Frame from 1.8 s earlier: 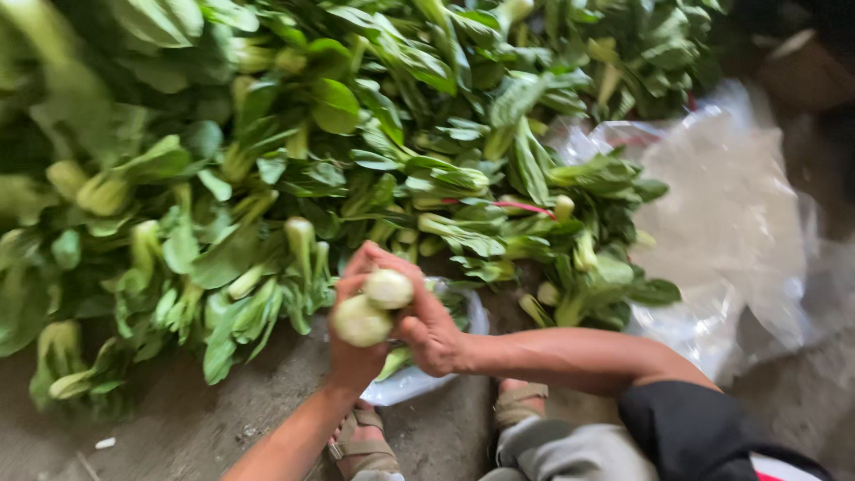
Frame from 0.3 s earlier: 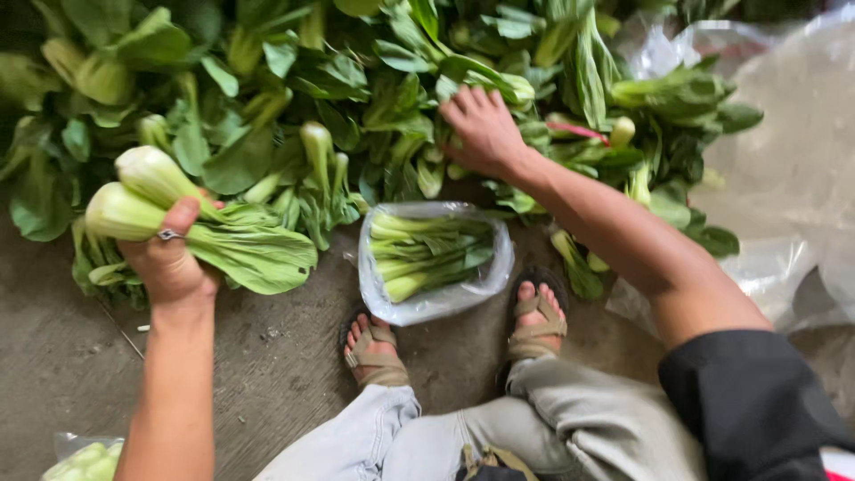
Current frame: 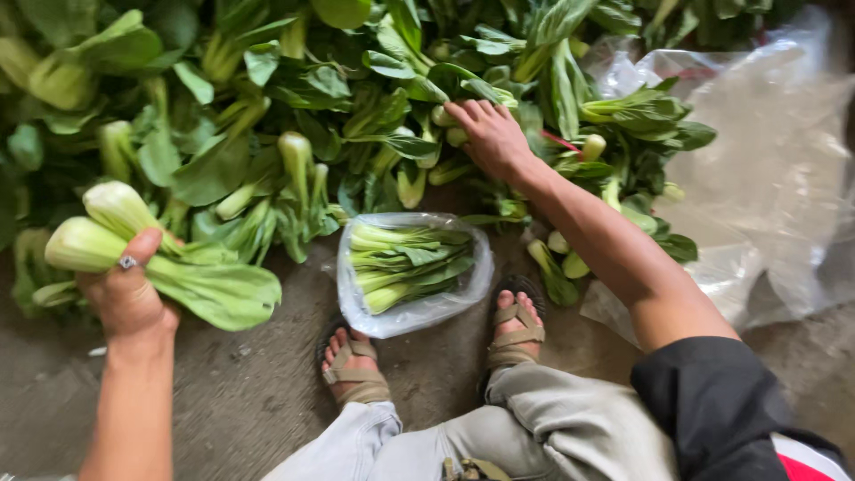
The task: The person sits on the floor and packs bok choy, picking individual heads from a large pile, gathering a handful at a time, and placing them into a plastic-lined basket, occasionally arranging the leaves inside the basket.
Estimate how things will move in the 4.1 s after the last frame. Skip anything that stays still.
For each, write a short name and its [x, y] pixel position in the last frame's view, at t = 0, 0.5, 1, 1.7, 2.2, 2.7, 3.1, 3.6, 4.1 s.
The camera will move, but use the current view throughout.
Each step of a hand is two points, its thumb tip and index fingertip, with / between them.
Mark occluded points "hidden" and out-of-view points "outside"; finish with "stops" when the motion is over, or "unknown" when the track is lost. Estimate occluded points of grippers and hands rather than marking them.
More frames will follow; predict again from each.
bunch of bok choy: [158, 259] [234, 253] [271, 240] [287, 227] [321, 220] [313, 226] [326, 260] [288, 273] [330, 241]
left hand: [151, 236]/[127, 221] [245, 243]/[230, 216] [295, 250]/[252, 199] [312, 240]/[283, 219] [365, 240]/[296, 194] [400, 265]/[271, 171] [360, 263]/[328, 223] [303, 260]/[302, 244] [357, 242]/[325, 217]
right hand: [461, 152]/[443, 112] [340, 195]/[354, 177] [299, 209]/[293, 171] [326, 225]/[335, 179] [330, 244]/[311, 169] [324, 278]/[296, 152] [351, 265]/[309, 178] [360, 166]/[369, 134] [353, 215]/[338, 176]

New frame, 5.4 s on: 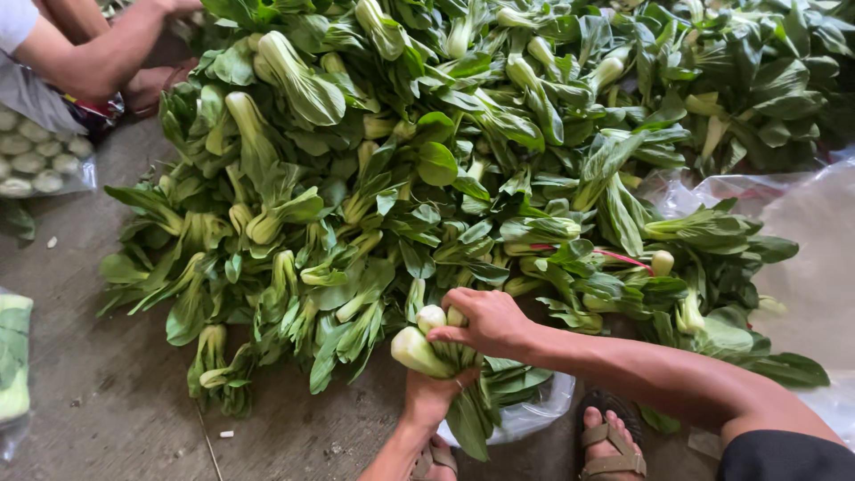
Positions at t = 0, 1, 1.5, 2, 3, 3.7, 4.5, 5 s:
bunch of bok choy: [445, 354] [498, 408] [496, 413] [500, 399] [500, 397] [496, 386] [490, 380] [482, 376]
clear plastic bag with rolled rim: [514, 394] [514, 394] [498, 384] [494, 391] [489, 397] [488, 395] [496, 384] [491, 390]
left hand: [475, 373]/[458, 339] [505, 428]/[510, 411] [510, 428]/[489, 367] [534, 427]/[522, 363] [530, 436]/[529, 385] [522, 408]/[533, 368] [513, 375]/[534, 354] [533, 429]/[550, 408]
right hand: [432, 342]/[447, 310] [562, 402]/[569, 385] [559, 395]/[559, 386] [548, 373]/[545, 368] [572, 334]/[561, 310] [541, 358]/[538, 355] [559, 380]/[567, 369] [566, 432]/[567, 411]

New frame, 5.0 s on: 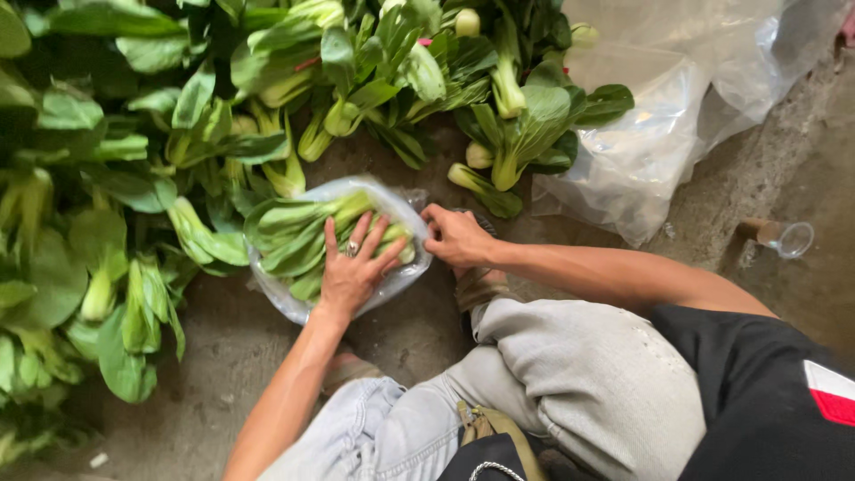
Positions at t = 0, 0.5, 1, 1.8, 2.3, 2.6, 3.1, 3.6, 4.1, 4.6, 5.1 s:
bunch of bok choy: [327, 238] [327, 237] [347, 235] [316, 247] [330, 248] [330, 250] [343, 248] stops
clear plastic bag with rolled rim: [341, 250] [344, 254] [346, 245] [322, 251] [326, 248] [324, 248] [337, 246] [339, 248] [338, 243] [359, 234] [355, 243]
left hand: [397, 260]/[403, 235] [407, 253]/[405, 222] [303, 286]/[290, 287] [261, 276]/[256, 275] [259, 254]/[254, 251] [266, 243]/[238, 232] [283, 212]/[271, 211] [274, 211]/[268, 206] [261, 282]/[247, 277] [338, 319]/[341, 311] [334, 322]/[329, 308]
right hand: [428, 244]/[423, 222] [431, 248]/[409, 242] [423, 218]/[423, 208] [341, 243]/[315, 182] [310, 291]/[276, 234] [320, 300]/[280, 246] [349, 185]/[347, 151] [373, 190]/[369, 174] [374, 150]/[380, 144] [438, 227]/[445, 220] [452, 218]/[433, 228]

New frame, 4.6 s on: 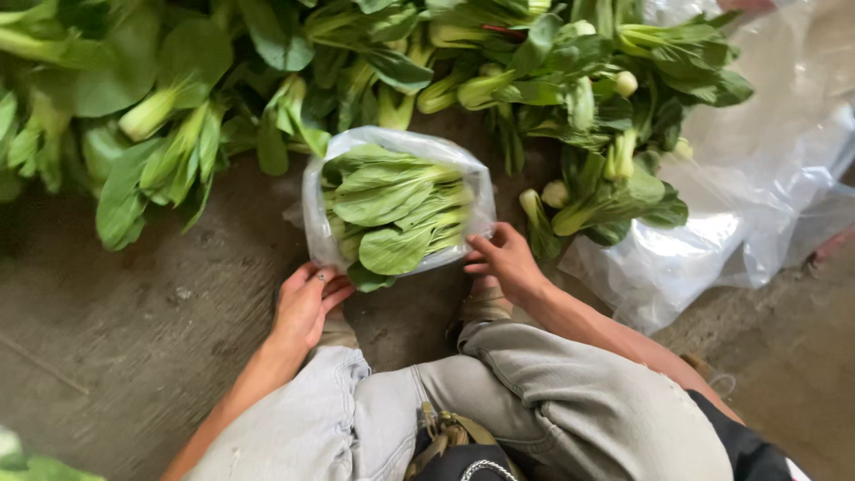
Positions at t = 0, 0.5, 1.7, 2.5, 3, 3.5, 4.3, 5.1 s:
bunch of bok choy: [394, 210] [394, 210] [388, 200] [429, 202] [462, 226] stops
bunch of bok choy: [608, 198] [608, 198] [608, 198] [608, 198] [608, 198] [605, 205] [467, 209] [461, 247]
clear plastic bag with rolled rim: [398, 203] [388, 209] [394, 204] [380, 212] stops
left hand: [329, 269]/[333, 263] [323, 271]/[325, 255] [347, 255]/[343, 246] [376, 247]/[367, 203] [353, 214]/[367, 193] [329, 291]/[333, 262] [487, 224]/[481, 154] [468, 255]/[456, 187]
right hand: [473, 237]/[477, 233] [484, 236]/[463, 234] [380, 259]/[348, 227] [350, 230]/[343, 170] [482, 240]/[471, 216] [578, 247]/[586, 198] [636, 160]/[635, 132] [531, 214]/[551, 168]

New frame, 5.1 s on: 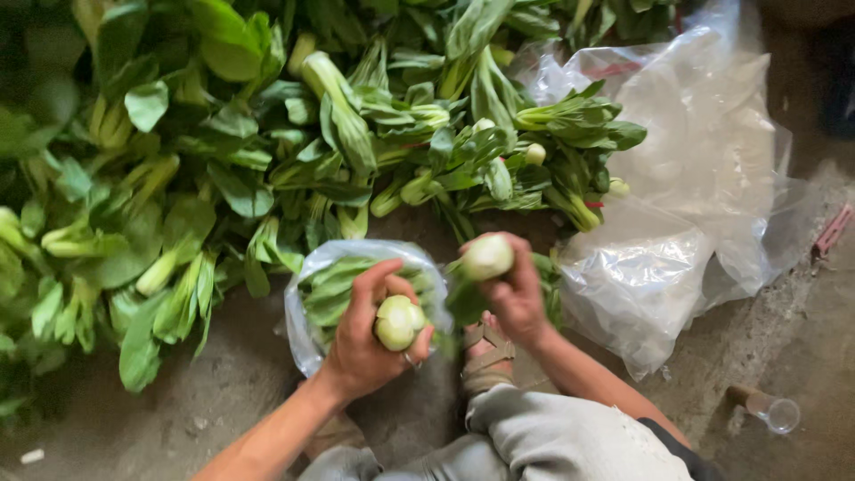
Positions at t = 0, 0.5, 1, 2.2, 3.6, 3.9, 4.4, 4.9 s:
bunch of bok choy: [398, 322] [408, 283] [415, 306] [333, 281] [381, 297] [380, 293] [401, 292] [407, 295]
left hand: [429, 328]/[399, 273] [401, 313]/[393, 253] [450, 327]/[400, 267] [300, 258]/[326, 255] [416, 315]/[366, 271] [407, 316]/[370, 272] [427, 319]/[386, 272] [434, 336]/[389, 242]
right hand: [488, 279]/[492, 237] [418, 279]/[447, 238] [454, 348]/[456, 253] [366, 326]/[337, 328] [404, 304]/[399, 254] [431, 288]/[426, 247] [443, 293]/[438, 242] [457, 286]/[432, 242]

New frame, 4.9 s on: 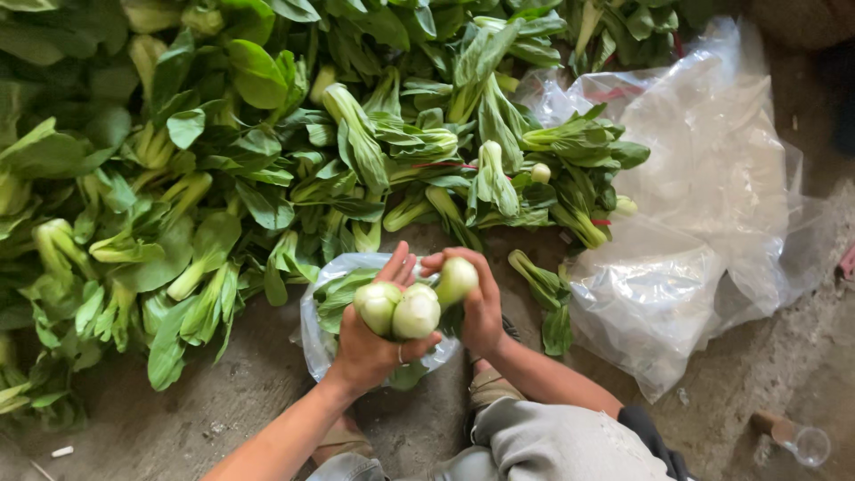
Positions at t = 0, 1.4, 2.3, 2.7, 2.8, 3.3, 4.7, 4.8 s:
bunch of bok choy: [414, 302] [294, 352] [362, 347] [360, 351] [361, 352] [361, 350] [363, 343] [361, 334]
red plastic string: [454, 164] [454, 164] [498, 158] [526, 197] [518, 188] [478, 190] stops
left hand: [440, 344]/[399, 255] [310, 351]/[294, 315] [380, 347]/[373, 317] [376, 348]/[369, 319] [376, 347]/[368, 317] [377, 344]/[369, 315] [388, 348]/[376, 313] [387, 340]/[376, 306]
right hand: [463, 297]/[440, 256] [415, 255]/[415, 212] [538, 140]/[525, 128] [534, 149]/[501, 154] [553, 152]/[523, 154] [663, 137]/[666, 131] [475, 260]/[477, 226] [501, 253]/[506, 217]

